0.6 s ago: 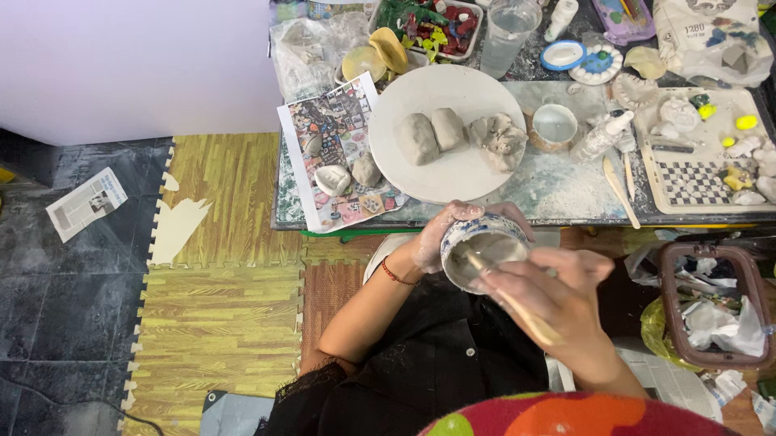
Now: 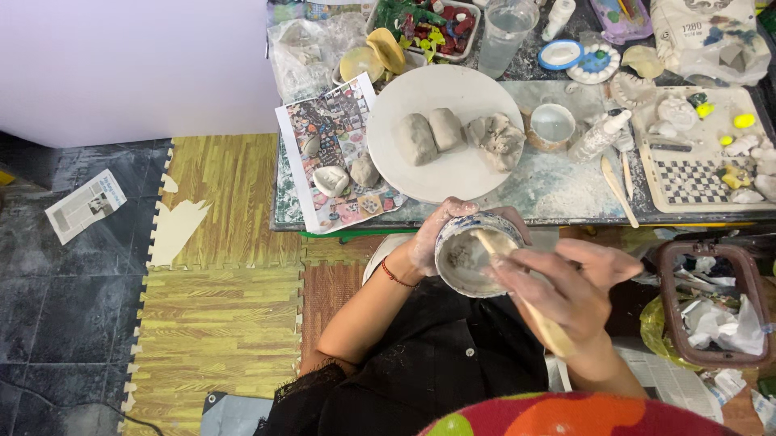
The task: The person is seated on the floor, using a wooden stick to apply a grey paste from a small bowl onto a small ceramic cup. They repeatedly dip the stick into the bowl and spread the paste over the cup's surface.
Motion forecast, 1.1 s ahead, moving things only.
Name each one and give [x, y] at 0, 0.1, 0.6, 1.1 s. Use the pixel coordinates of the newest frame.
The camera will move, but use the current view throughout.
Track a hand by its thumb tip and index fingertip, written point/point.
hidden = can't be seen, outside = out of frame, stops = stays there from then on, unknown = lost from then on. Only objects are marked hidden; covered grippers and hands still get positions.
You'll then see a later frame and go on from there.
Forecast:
wooden stick: [523, 292] [501, 296] [498, 299] [508, 291]
left hand: [469, 203]/[521, 232] [464, 200]/[514, 216] [465, 202]/[513, 225] [467, 201]/[516, 228]
right hand: [485, 270]/[493, 265] [475, 286]/[480, 279] [475, 299]/[475, 281] [493, 311]/[482, 268]

